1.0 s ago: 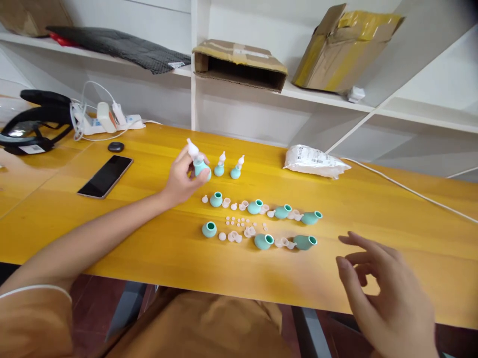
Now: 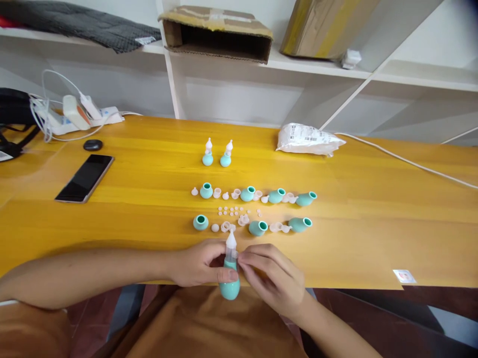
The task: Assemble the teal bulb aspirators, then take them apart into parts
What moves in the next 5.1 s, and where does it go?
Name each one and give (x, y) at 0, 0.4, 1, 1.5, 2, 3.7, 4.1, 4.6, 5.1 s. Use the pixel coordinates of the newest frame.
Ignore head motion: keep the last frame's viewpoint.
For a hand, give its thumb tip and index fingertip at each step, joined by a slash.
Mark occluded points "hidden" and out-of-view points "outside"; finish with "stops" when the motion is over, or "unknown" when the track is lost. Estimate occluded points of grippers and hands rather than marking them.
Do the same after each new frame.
white pointed nozzle tip: (232, 240) (235, 249) (236, 251) (237, 251) (237, 252) (354, 243) (319, 227) (314, 224) (314, 224)
clear plastic collar: (231, 255) (233, 264) (233, 266) (234, 265) (234, 265) (236, 281) (235, 273) (244, 276) (240, 290)
left hand: (243, 279)/(234, 273) (243, 294)/(231, 278) (242, 297)/(228, 278) (242, 296)/(229, 278) (241, 297)/(228, 277) (236, 304)/(228, 286) (237, 298)/(226, 283) (246, 302)/(226, 276) (231, 319)/(227, 287)
right hand: (250, 263)/(241, 259) (291, 213)/(282, 212) (273, 207)/(270, 213) (259, 253)/(258, 252) (275, 232)/(277, 229) (355, 229)/(343, 239) (309, 220)/(315, 236) (254, 304)/(262, 284) (231, 310)/(242, 290)

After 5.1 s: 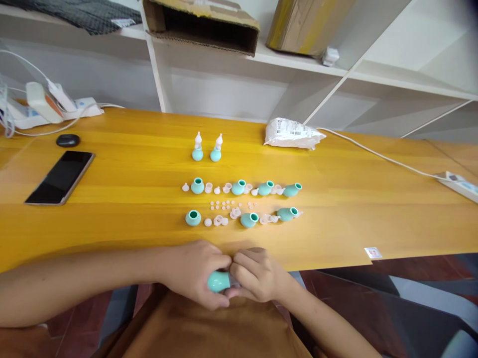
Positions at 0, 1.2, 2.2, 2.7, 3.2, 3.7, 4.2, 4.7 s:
teal aspirator bulb: (218, 281) (226, 291) (226, 279) (293, 257) (327, 212) stops
teal aspirator bulb: (197, 154) (197, 154) (197, 154) (197, 154) (197, 154) (197, 154) (187, 146) (204, 276)
clear plastic collar: (234, 280) (338, 241) (308, 214) stops
white pointed nozzle tip: (198, 137) (198, 137) (198, 137) (198, 137) (198, 137) (198, 137) (191, 120) hidden
clear plastic collar: (198, 145) (198, 145) (198, 145) (198, 145) (198, 145) (198, 145) (189, 131) (223, 261)
left hand: (227, 309)/(221, 279) (234, 317)/(229, 297) (226, 300)/(232, 280) (230, 324)/(234, 278) (229, 285)/(230, 288) (184, 147)/(182, 134) (194, 146)/(188, 145) (227, 279)/(215, 276)
right hand: (226, 301)/(236, 280) (343, 233)/(345, 256) (320, 229)/(321, 246) (294, 253)/(308, 274) (320, 208)/(332, 221) (344, 208)/(343, 228) unknown

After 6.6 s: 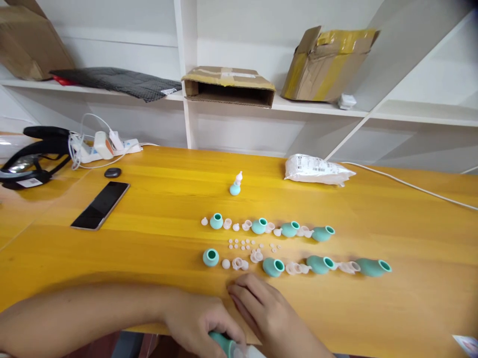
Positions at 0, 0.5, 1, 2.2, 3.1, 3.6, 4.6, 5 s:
teal aspirator bulb: hidden hidden (223, 344) (226, 327) (221, 300) (222, 301) (226, 315) (228, 322)
white pointed nozzle tip: hidden hidden (261, 355) (260, 311) (245, 299) (247, 311) (247, 326) (248, 333)
clear plastic collar: hidden hidden (242, 351) (246, 316) (230, 295) (229, 295) (238, 310) (242, 322)
right hand: (240, 300)/(228, 294) (244, 301)/(230, 290) (315, 244)/(309, 247) (286, 323)/(290, 333) (247, 305)/(243, 314) (259, 311)/(245, 297) (324, 267)/(314, 264) (293, 248)/(296, 260)

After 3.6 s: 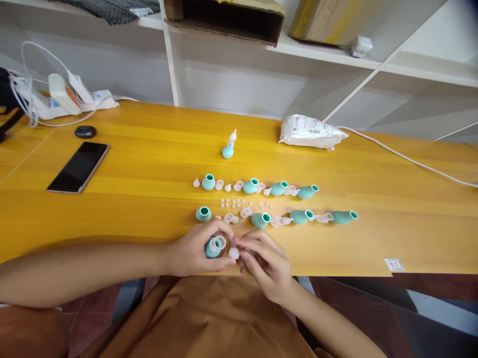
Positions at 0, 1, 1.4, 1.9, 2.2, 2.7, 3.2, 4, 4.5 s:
teal aspirator bulb: (212, 249) (216, 258) (218, 263) (218, 259) (217, 254) (218, 259) (220, 276) (223, 266) (226, 268)
white pointed nozzle tip: (234, 254) (234, 264) (234, 269) (236, 268) (237, 264) (252, 246) (234, 232) stops
clear plastic collar: (219, 244) (225, 254) (228, 262) (228, 255) (227, 249) (230, 261) (236, 284) (241, 267) (245, 271)
left hand: (234, 262)/(232, 243) (232, 273)/(235, 259) (231, 276)/(234, 264) (236, 276)/(235, 262) (238, 271)/(231, 256) (226, 274)/(231, 259) (226, 293)/(230, 276) (234, 280)/(230, 263) (232, 284)/(231, 266)
right hand: (244, 253)/(233, 243) (304, 215)/(296, 214) (277, 205)/(278, 215) (286, 230)/(277, 228) (240, 279)/(231, 261) (255, 253)/(249, 247) (239, 237)/(233, 233) (232, 272)/(247, 278) (236, 271)/(247, 277)

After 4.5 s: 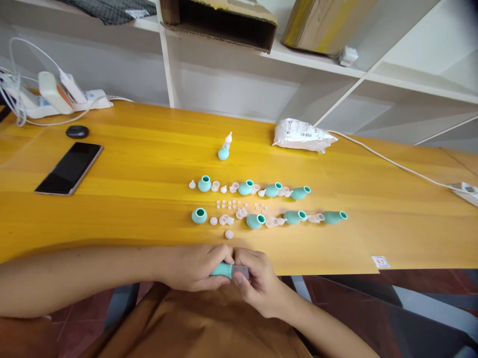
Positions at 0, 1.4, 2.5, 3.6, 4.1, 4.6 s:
teal aspirator bulb: (222, 270) (222, 274) (175, 173) (176, 180) stops
teal aspirator bulb: (223, 153) (223, 153) (223, 153) (233, 153) (219, 263) (209, 261)
clear plastic collar: (240, 271) (247, 234) stops
white pointed nozzle tip: (229, 137) (229, 137) (229, 137) (251, 144) (262, 266) (242, 267)
clear plastic collar: (226, 145) (226, 145) (226, 145) (243, 148) (247, 264) (233, 266)
left hand: (229, 286)/(227, 267) (228, 293)/(230, 277) (183, 175)/(176, 166) (152, 156)/(156, 171) (233, 314)/(219, 291) (221, 298)/(212, 276)
right hand: (232, 272)/(243, 278) (252, 242)/(247, 237) (254, 243)/(249, 229) (242, 144)/(241, 148) (254, 271)/(249, 264) (237, 274)/(233, 267)

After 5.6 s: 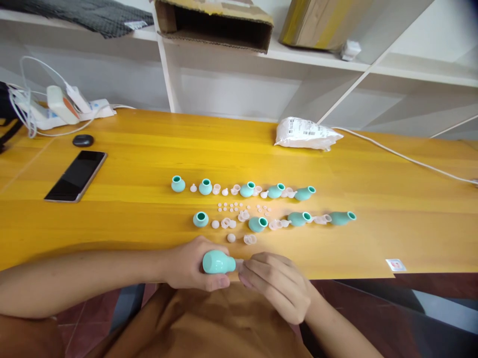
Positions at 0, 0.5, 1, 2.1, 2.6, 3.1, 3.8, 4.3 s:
teal aspirator bulb: (217, 263) (219, 271) (220, 274) (219, 269) (206, 265) (207, 264) (210, 266) (211, 267)
white pointed nozzle tip: (244, 272) (244, 272) (244, 273) (255, 272) (232, 278) (227, 271) (229, 272) (231, 276)
clear plastic collar: (240, 266) (238, 272) (239, 274) (236, 281) (201, 276) (207, 266) (212, 268) (214, 270)
left hand: (231, 289)/(217, 276) (227, 305)/(219, 284) (224, 310)/(219, 283) (230, 289)/(237, 285) (232, 292)/(234, 277) (232, 287)/(229, 272) (234, 287)/(231, 274) (234, 287)/(233, 277)
right hand: (250, 278)/(237, 277) (283, 227)/(277, 221) (299, 212)/(290, 204) (263, 265)/(264, 283) (231, 276)/(227, 283) (240, 279)/(228, 269) (237, 285)/(235, 281) (301, 223)/(301, 223)

